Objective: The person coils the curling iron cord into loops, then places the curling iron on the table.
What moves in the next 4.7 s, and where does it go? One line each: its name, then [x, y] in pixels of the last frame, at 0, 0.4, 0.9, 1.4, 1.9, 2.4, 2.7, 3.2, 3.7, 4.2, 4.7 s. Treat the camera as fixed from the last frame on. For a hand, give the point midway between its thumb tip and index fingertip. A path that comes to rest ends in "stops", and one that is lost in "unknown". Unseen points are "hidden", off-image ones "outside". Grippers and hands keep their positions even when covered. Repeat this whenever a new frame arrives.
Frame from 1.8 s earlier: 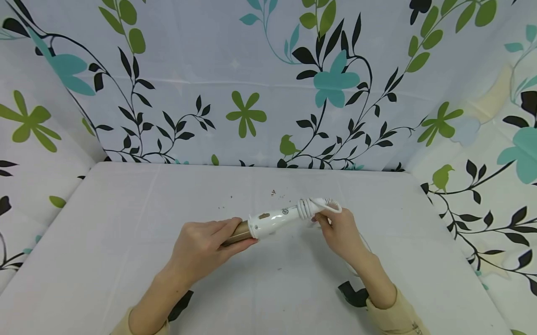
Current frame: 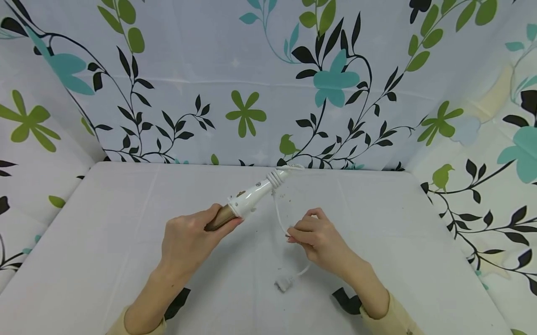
white and gold curling iron with cord: [248, 199] [243, 196] [237, 193] [239, 195] [243, 200] [248, 208] [254, 217] [260, 229] [267, 245] [270, 249] [275, 257]
left hand: [226, 222] [221, 221] [215, 220] [218, 222] [220, 227] [224, 233] [226, 240] [230, 248] [235, 258] [238, 258] [243, 265]
right hand: [284, 237] [287, 232] [293, 223] [307, 217] [300, 222] [299, 220] [302, 215] [303, 214] [305, 212] [310, 210] [308, 216]

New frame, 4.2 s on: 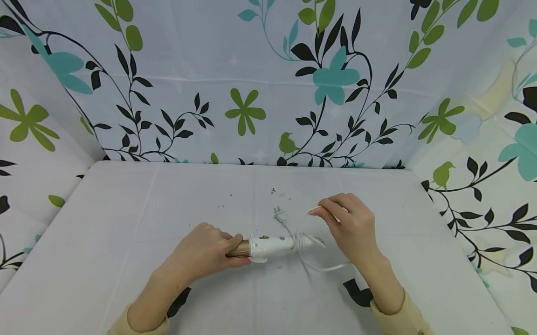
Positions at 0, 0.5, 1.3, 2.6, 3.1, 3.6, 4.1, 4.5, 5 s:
white and gold curling iron with cord: [269, 248] [275, 256] [278, 251] [269, 221] [265, 217] [262, 212] [259, 210] [248, 200] [243, 196]
left hand: [237, 257] [243, 264] [251, 258] [242, 237] [241, 234] [237, 232] [235, 229] [225, 223] [221, 222]
right hand: [310, 208] [308, 215] [305, 218] [300, 223] [296, 224] [295, 221] [295, 220] [298, 220] [288, 233]

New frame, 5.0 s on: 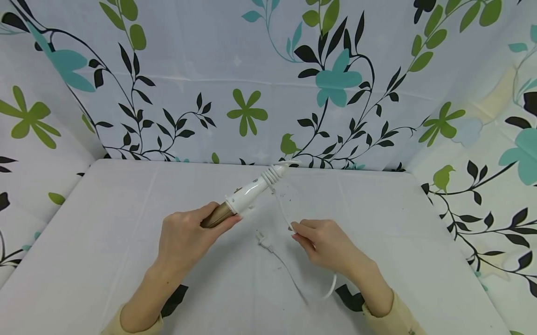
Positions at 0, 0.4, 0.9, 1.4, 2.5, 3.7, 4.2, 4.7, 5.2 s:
white and gold curling iron with cord: [244, 196] [241, 194] [237, 196] [242, 205] [261, 234] [275, 262] [276, 257] [277, 248] [273, 238]
left hand: [223, 222] [221, 220] [217, 221] [222, 228] [232, 252] [241, 273] [243, 269] [248, 259] [245, 252]
right hand: [289, 234] [286, 236] [288, 233] [288, 230] [295, 226] [304, 219] [301, 218] [304, 214] [308, 208]

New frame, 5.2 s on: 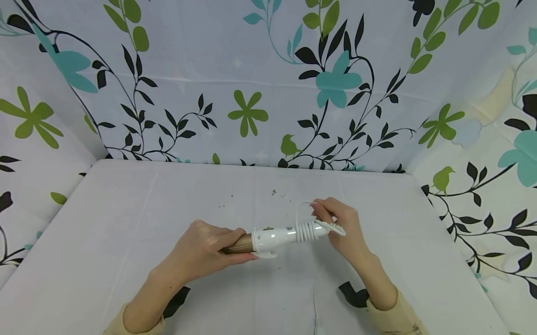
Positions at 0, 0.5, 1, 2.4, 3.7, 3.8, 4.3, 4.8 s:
white and gold curling iron with cord: [273, 238] [270, 231] [266, 221] [244, 193] [246, 208] [248, 212] [260, 233] [262, 243]
left hand: [245, 251] [243, 245] [240, 236] [222, 219] [220, 234] [222, 237] [231, 251] [232, 261]
right hand: [308, 208] [305, 210] [291, 221] [283, 227] [294, 229] stops

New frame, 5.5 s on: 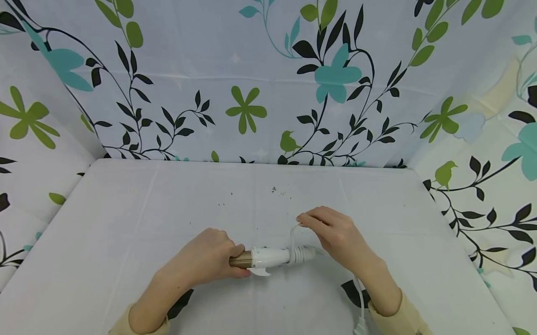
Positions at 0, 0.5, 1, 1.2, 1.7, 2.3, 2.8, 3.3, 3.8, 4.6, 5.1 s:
white and gold curling iron with cord: [269, 258] [276, 267] [271, 237] [272, 240] [273, 228] [260, 206] [250, 197] [249, 194] [256, 200] [264, 207] [251, 196]
left hand: [236, 270] [242, 280] [247, 253] [249, 255] [250, 245] [240, 225] [234, 216] [236, 218] [245, 220] [255, 233] [241, 221]
right hand: [297, 223] [299, 222] [304, 205] [296, 209] [290, 212] [283, 215] [284, 218] [292, 211] [293, 217] [289, 226] [298, 216]

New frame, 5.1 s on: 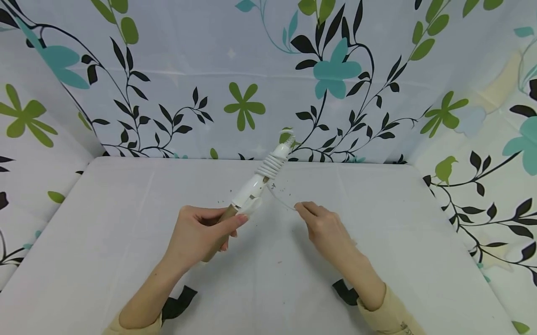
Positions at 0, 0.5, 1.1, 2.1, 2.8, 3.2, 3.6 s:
white and gold curling iron with cord: [250, 194] [248, 196] [253, 210] [259, 220] [264, 232] [261, 225] [266, 239]
left hand: [240, 219] [236, 217] [236, 235] [240, 244] [240, 252] [240, 249] [239, 259]
right hand: [297, 214] [311, 200] [307, 203] [289, 222] [304, 208] [307, 204] [301, 214]

